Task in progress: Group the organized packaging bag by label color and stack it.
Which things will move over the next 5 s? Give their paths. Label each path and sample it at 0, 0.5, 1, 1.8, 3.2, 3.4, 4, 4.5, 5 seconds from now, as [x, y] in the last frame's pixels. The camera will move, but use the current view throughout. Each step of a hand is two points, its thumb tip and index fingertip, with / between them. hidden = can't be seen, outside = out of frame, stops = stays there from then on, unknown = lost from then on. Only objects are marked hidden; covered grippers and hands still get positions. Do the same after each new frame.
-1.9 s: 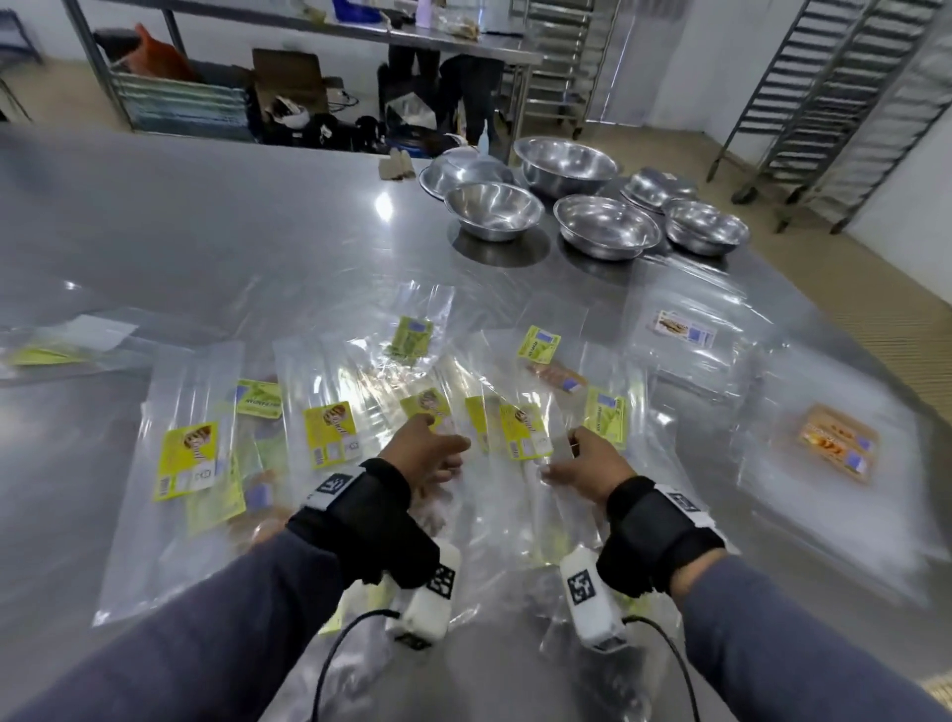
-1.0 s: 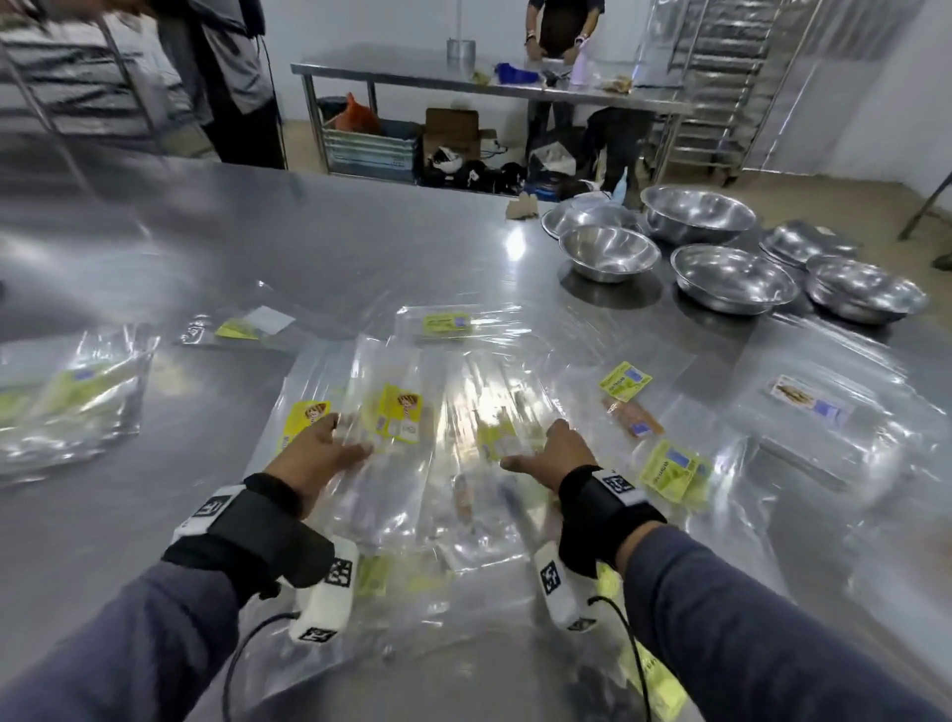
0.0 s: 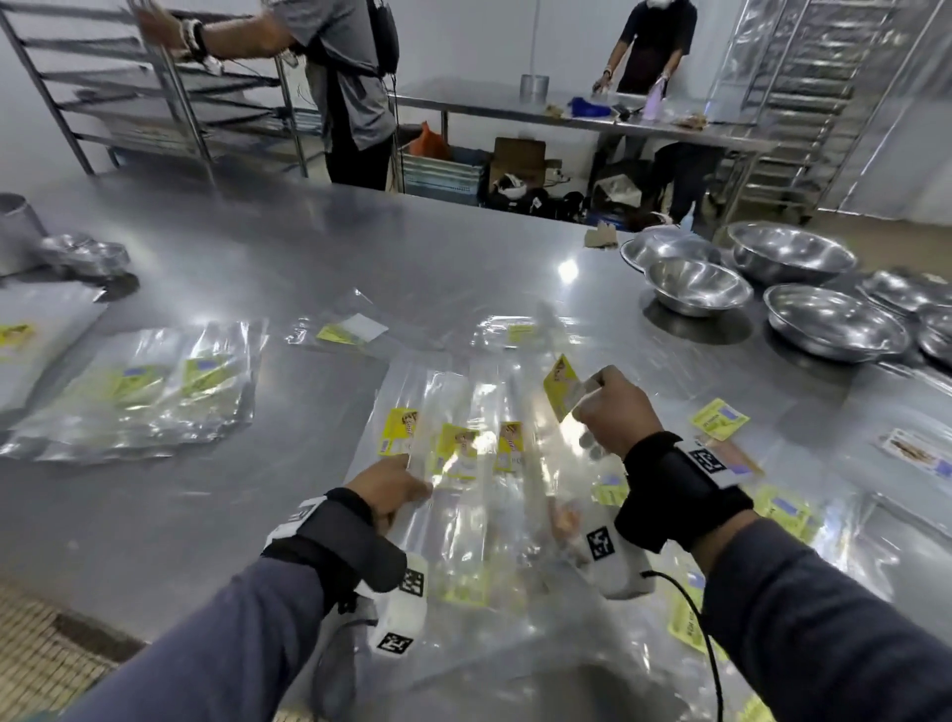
clear bag with yellow cartoon label: [458, 462] [311, 419] [314, 425] [310, 426] [45, 317] outside outside outside outside
clear bag with yellow cartoon label: [562, 396] [499, 438] [469, 364] [418, 428] [193, 297] [68, 278] [35, 339] stops
clear bag with yellow cartoon label: [510, 451] [510, 451] [510, 451] [425, 436] [201, 311] [71, 287] [40, 342] hidden hidden
clear bag with yellow cartoon label: [397, 438] [327, 425] [333, 431] [334, 434] [109, 337] outside outside hidden hidden
left hand: [432, 495]/[428, 484] [299, 451]/[313, 432] [307, 459]/[315, 440] [312, 459]/[318, 437] [91, 364]/[99, 340] outside outside outside [142, 370]/[140, 339]
right hand: [588, 408]/[583, 393] [495, 470]/[554, 441] [488, 398]/[490, 395] [416, 455]/[460, 433] [212, 324]/[216, 307] [93, 304]/[100, 288] [32, 356]/[59, 341] [75, 344]/[114, 317] [207, 377]/[243, 344]

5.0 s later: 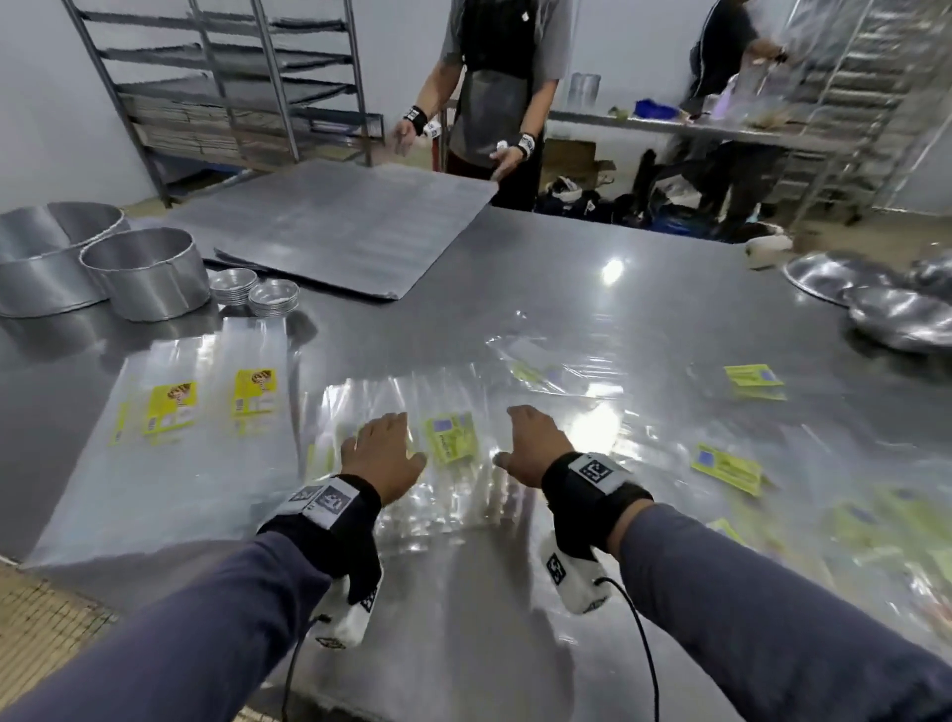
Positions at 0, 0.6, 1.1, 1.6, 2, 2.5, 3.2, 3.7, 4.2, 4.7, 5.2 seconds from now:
clear bag with green label: [726, 467] [726, 467] [732, 541] [684, 484] [686, 457] [756, 479] [726, 460] [691, 453] [692, 465] [671, 479] [611, 477]
clear bag with green label: hidden [753, 450] [753, 450] [753, 450] [753, 450] [756, 436] [694, 457] [666, 454] [665, 464] hidden hidden
clear bag with green label: [753, 377] [753, 377] [753, 377] [753, 377] [753, 377] [753, 377] [753, 377] [766, 377] [710, 413] [651, 476] [595, 479]
left hand: [420, 444]/[397, 404] [694, 523]/[664, 467] [693, 565]/[693, 500] [666, 524]/[617, 469] [648, 485]/[640, 470] [711, 515]/[721, 504] [680, 493]/[684, 484] [659, 489]/[648, 476] [648, 497]/[653, 493] [644, 522]/[625, 504] [581, 517]/[571, 508]
right hand: [488, 450]/[505, 407] [765, 538]/[777, 480] [802, 620]/[802, 525] [777, 577]/[793, 510] [792, 510]/[802, 477] [777, 471]/[759, 453] [749, 434]/[743, 412] [729, 388]/[723, 389] [730, 429]/[717, 425] [712, 469]/[669, 457] [582, 373]/[607, 357]

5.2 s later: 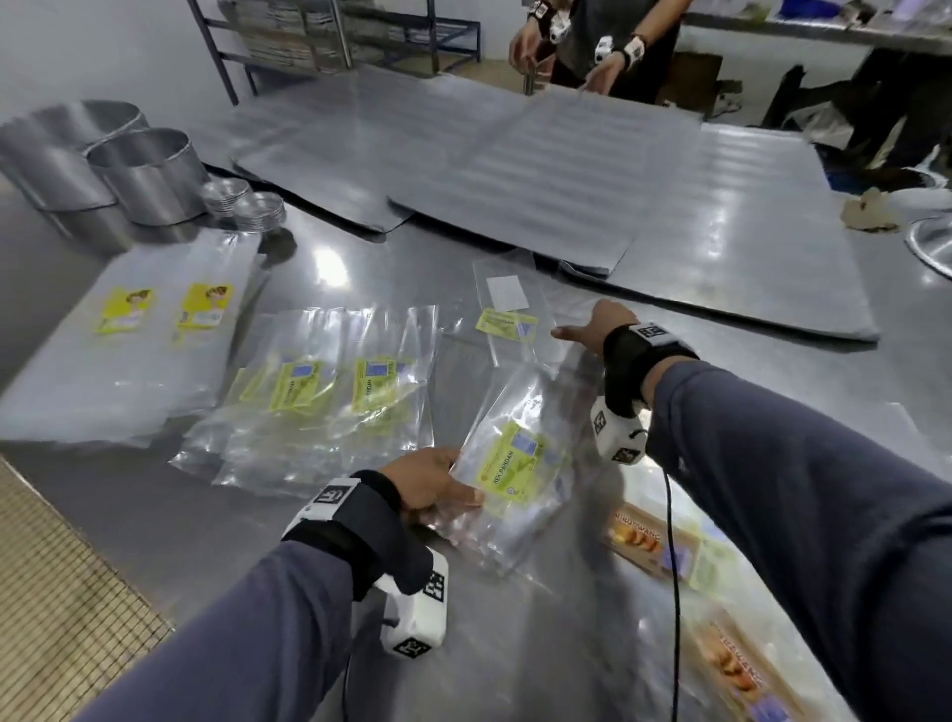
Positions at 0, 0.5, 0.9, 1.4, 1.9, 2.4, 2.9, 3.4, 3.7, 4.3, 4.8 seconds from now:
clear bag with green label: [510, 462] [512, 463] [551, 460] [655, 469] [678, 498] [708, 518] [699, 520] [684, 532] [678, 527] [676, 526] [684, 495]
clear bag with green label: [513, 459] [513, 460] [552, 459] [658, 470] [687, 503] [722, 527] [711, 528] [688, 534] [680, 528] hidden hidden
clear bag with green label and white patch: [507, 317] [524, 313] [632, 346] [877, 539] [875, 578] [888, 566] [900, 621] [854, 603] [754, 555] [682, 557] [675, 518]
clear bag with green label: outside outside outside outside outside outside outside outside outside [915, 592] [896, 635]
left hand: [483, 497]/[483, 485] [481, 494]/[481, 486] [521, 495]/[522, 476] [616, 515]/[618, 492] [645, 543]/[646, 529] [672, 567]/[670, 549] [667, 573]/[669, 553] [654, 590]/[673, 571] [662, 574]/[663, 554] [661, 593]/[652, 550] [660, 546]/[653, 518]
right hand: [550, 333]/[595, 318] [564, 350]/[589, 340] [697, 380]/[708, 377] outside outside [912, 647]/[904, 577] [907, 675]/outside [909, 625]/[950, 564] [803, 573]/[817, 531] [918, 639]/[935, 616] [923, 593]/[812, 537]

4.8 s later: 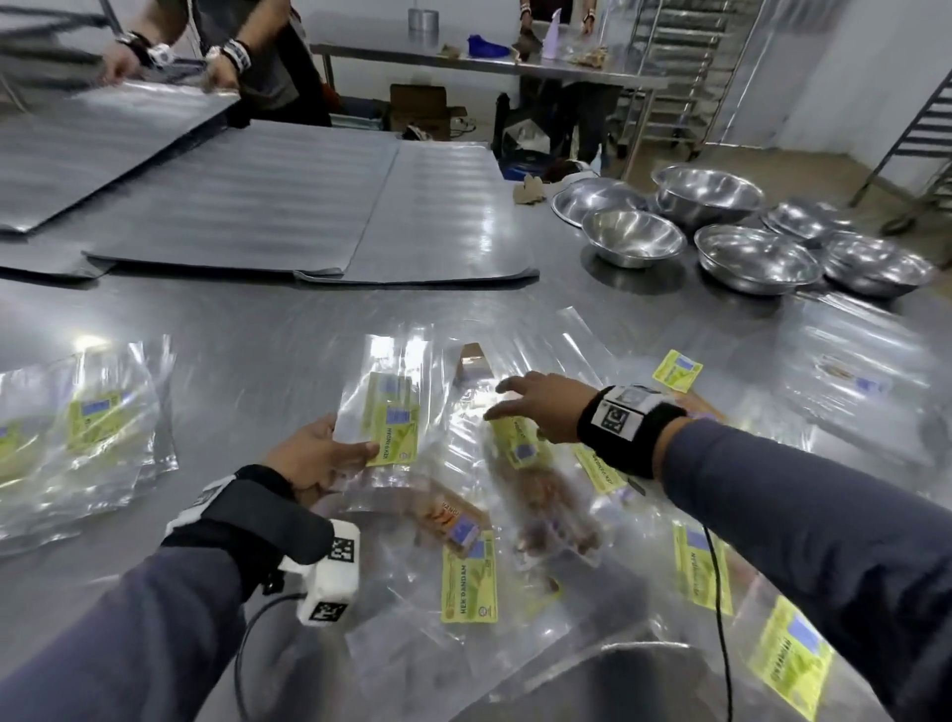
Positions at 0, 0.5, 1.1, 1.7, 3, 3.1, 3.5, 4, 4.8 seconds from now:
clear bag with green label: [387, 409] [344, 425] [50, 403] [9, 447] hidden hidden hidden hidden hidden
clear bag with green label and white patch: [394, 432] [354, 443] [73, 416] [28, 455] hidden hidden hidden hidden hidden
clear bag with green label: [518, 442] [511, 419] [154, 356] [99, 416] [141, 415] [141, 415] [141, 415] [141, 415] hidden
clear bag with green label: [598, 467] [598, 467] hidden hidden [597, 459] [600, 452] [565, 431] [487, 424] [562, 403]
left hand: [374, 452]/[374, 437] [336, 469]/[334, 443] [32, 428]/outside outside [527, 475]/[528, 477] [554, 465]/[553, 473] [547, 455]/[539, 449] [470, 448]/[482, 448] [554, 434]/[543, 410]
right hand: [543, 415]/[484, 409] [524, 411]/[504, 406] [217, 337]/[203, 342] [142, 413]/[150, 392] [586, 500]/[612, 478] [595, 490]/[610, 463] [594, 473]/[604, 445] [588, 429]/[625, 401] [634, 431]/[654, 429]

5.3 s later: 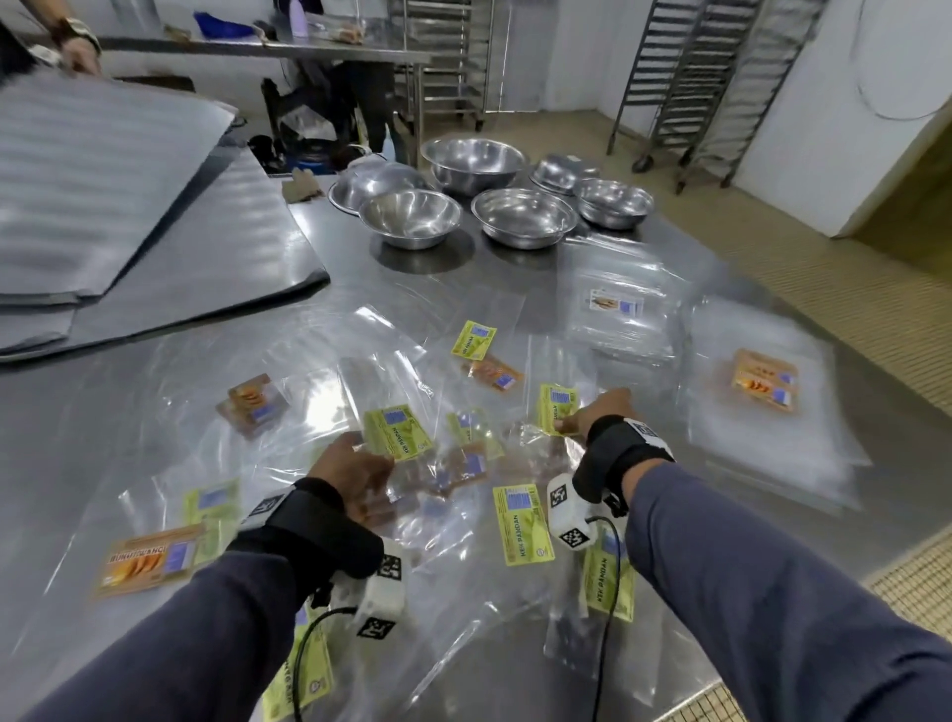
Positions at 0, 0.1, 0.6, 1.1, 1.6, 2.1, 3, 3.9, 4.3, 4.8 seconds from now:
clear bag with green label: [390, 435] [390, 435] [391, 434] [397, 424] [443, 501] [408, 489] [385, 470] [411, 427] [408, 428] [392, 414]
clear bag with green label: [402, 432] [401, 432] [400, 428] [405, 416] [464, 485] [430, 474] [401, 463] [415, 426] [410, 429] [397, 413]
clear bag with green label: [558, 408] [563, 409] [594, 410] [620, 438] [638, 575] [651, 586] [540, 495] [572, 402] [552, 420] [541, 384]
clear bag with green label: hidden hidden hidden [562, 415] [562, 415] [562, 415] [562, 415] [580, 364] [563, 396] [552, 347]
left hand: [389, 469]/[386, 444] [390, 469]/[387, 444] [389, 466]/[383, 446] [391, 460]/[383, 430] [421, 534]/[431, 495] [390, 520]/[399, 480] [367, 503]/[371, 466] [394, 462]/[391, 431] [393, 468]/[389, 437] [375, 453]/[372, 419]
right hand: [560, 424]/[612, 400] [568, 425]/[609, 403] [602, 418]/[619, 400] [620, 448]/[637, 445] [631, 592]/[664, 587] [663, 608]/[705, 580] [554, 507]/[603, 453] [579, 381]/[600, 374] [572, 416]/[585, 395] [555, 359]/[559, 341]

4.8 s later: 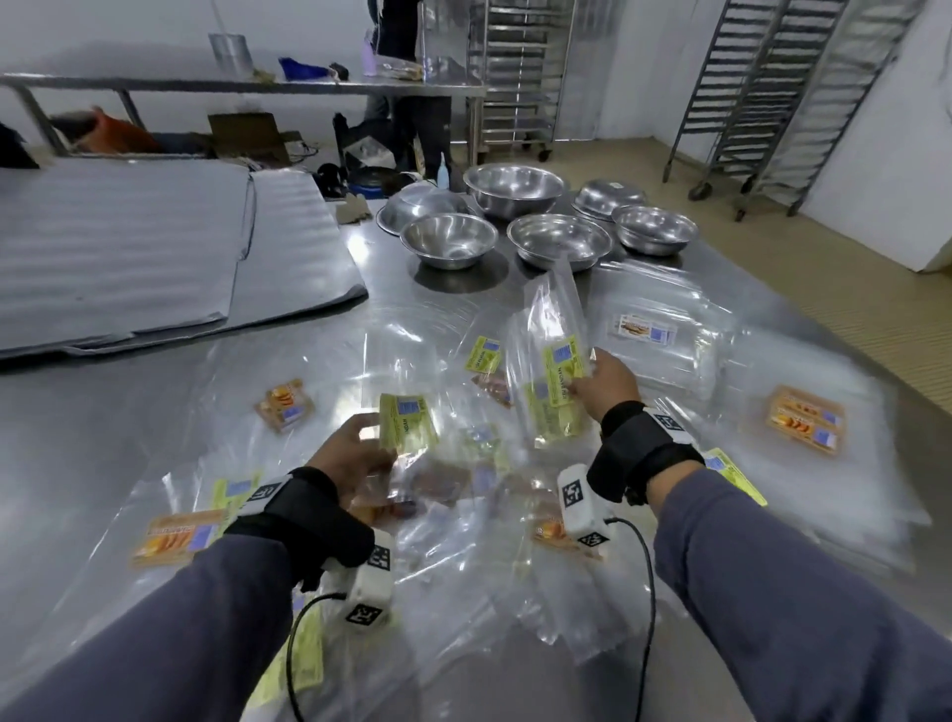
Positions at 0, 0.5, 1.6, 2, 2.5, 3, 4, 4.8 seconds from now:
clear bag with green label: [402, 423] [88, 483] outside outside hidden hidden hidden hidden
clear bag with green label: [409, 423] [104, 477] outside outside hidden hidden hidden hidden
clear bag with green label: [553, 405] [257, 421] outside hidden hidden hidden hidden hidden
clear bag with green label: [564, 368] [250, 374] outside outside outside hidden hidden hidden
clear bag with green label: [732, 476] [732, 476] [732, 476] [732, 476] [732, 476] [679, 455] [485, 466] [344, 425]
left hand: [385, 460]/[386, 427] [120, 524]/[108, 480] outside outside [216, 506]/[193, 454] [490, 495]/[451, 461] [420, 392]/[446, 437] [295, 466]/[280, 440]
right hand: [568, 380]/[574, 362] [282, 388]/[281, 382] outside outside/[19, 468] [335, 512]/[373, 451] [658, 470]/[690, 453] [529, 442]/[514, 426] [481, 375]/[513, 365]

